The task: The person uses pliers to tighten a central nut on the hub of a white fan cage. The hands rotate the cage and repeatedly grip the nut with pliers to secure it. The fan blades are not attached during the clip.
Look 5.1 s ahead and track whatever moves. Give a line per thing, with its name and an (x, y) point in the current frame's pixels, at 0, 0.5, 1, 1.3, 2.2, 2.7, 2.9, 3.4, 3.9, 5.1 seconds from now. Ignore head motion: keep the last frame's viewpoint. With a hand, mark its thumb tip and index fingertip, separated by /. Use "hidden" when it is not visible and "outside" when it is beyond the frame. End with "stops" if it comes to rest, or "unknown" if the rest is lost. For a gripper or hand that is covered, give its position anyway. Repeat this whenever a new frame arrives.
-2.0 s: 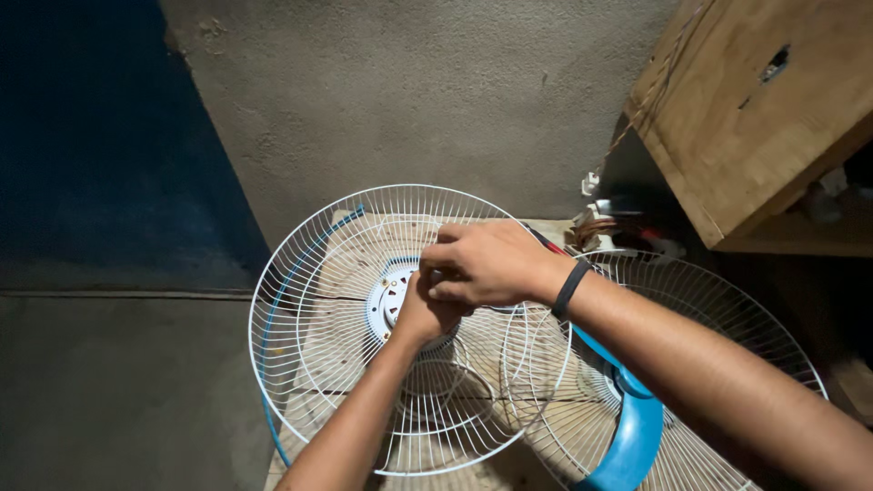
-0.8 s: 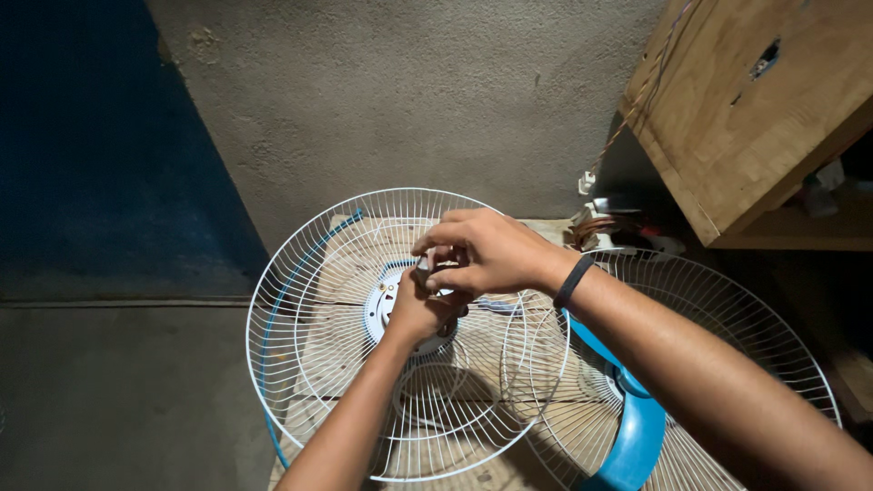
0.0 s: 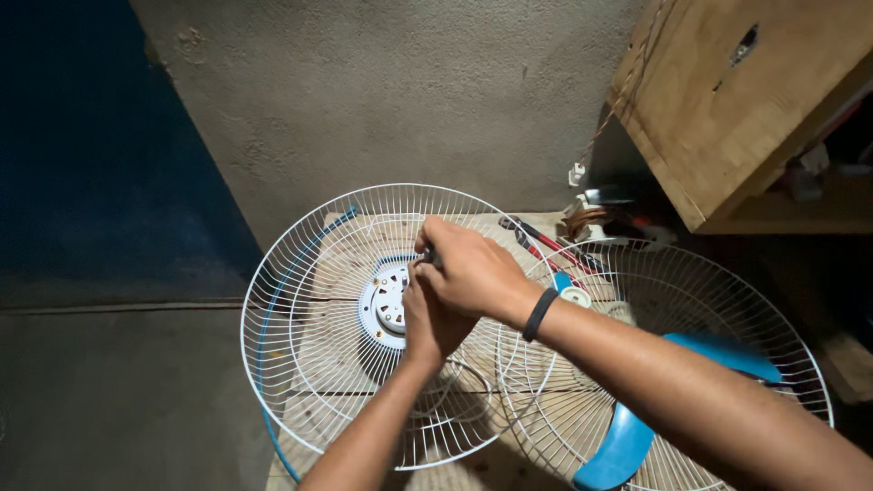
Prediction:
dark-handled metal pliers: (430, 266) (437, 281) (421, 279) (443, 299) (426, 284) (436, 270) (431, 271) (417, 275) (449, 297) (451, 318)
left hand: (485, 294)/(438, 261) (449, 325)/(455, 278) (473, 295)/(429, 272) (472, 327)/(455, 294) (463, 311)/(458, 279) (478, 314)/(458, 268) (461, 299)/(448, 271) (455, 306)/(433, 266) (468, 327)/(459, 288) (459, 281)/(443, 290)
right hand: (417, 272)/(422, 244) (434, 315)/(427, 238) (418, 298)/(437, 250) (473, 337)/(400, 265) (440, 310)/(405, 251) (420, 274)/(433, 241) (410, 294)/(434, 237) (413, 288)/(435, 260) (478, 335)/(420, 249) (494, 275)/(489, 264)

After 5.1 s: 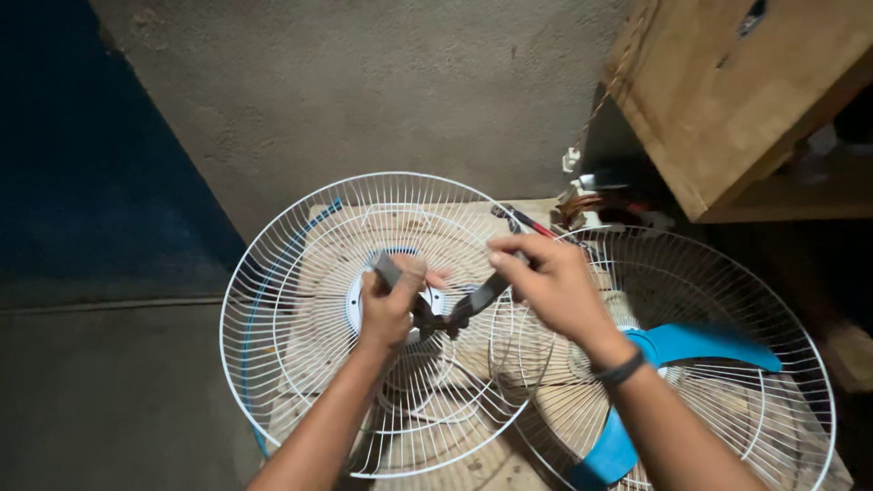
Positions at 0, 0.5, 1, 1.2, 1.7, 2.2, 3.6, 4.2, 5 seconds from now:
dark-handled metal pliers: (443, 314) (438, 290) (433, 289) (433, 288) (432, 289) (433, 290) (413, 285) (423, 285) hidden
left hand: (450, 275)/(434, 285) (426, 244)/(427, 274) (422, 248)/(421, 275) (420, 249)/(420, 272) (419, 250)/(418, 278) (414, 254)/(414, 285) (461, 292)/(427, 258) (456, 317)/(430, 268) (472, 314)/(454, 276)
right hand: (487, 268)/(482, 256) (443, 247)/(443, 227) (437, 251)/(435, 231) (434, 249)/(432, 229) (429, 250)/(428, 230) (434, 251)/(432, 231) (395, 274)/(385, 260) (453, 326)/(381, 243) (432, 304)/(403, 255)

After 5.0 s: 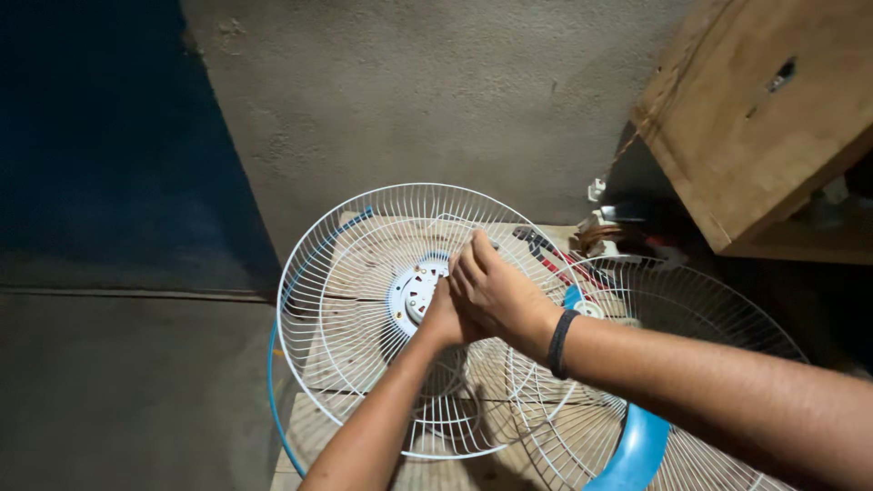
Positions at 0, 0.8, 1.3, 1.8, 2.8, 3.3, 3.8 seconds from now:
dark-handled metal pliers: hidden (474, 312) (514, 353) (523, 385) (473, 380) (482, 363) (475, 364)
left hand: (504, 321)/(488, 285) (428, 329)/(442, 283) (422, 337)/(441, 287) (433, 333)/(429, 305) (466, 387)/(475, 407) (476, 377)/(489, 397) (486, 362)/(498, 382)
right hand: (476, 305)/(452, 257) (500, 321)/(508, 310) (522, 321)/(521, 313) (516, 422)/(500, 427) (502, 397)/(497, 403) (498, 398)/(514, 343) (477, 408)/(509, 368)

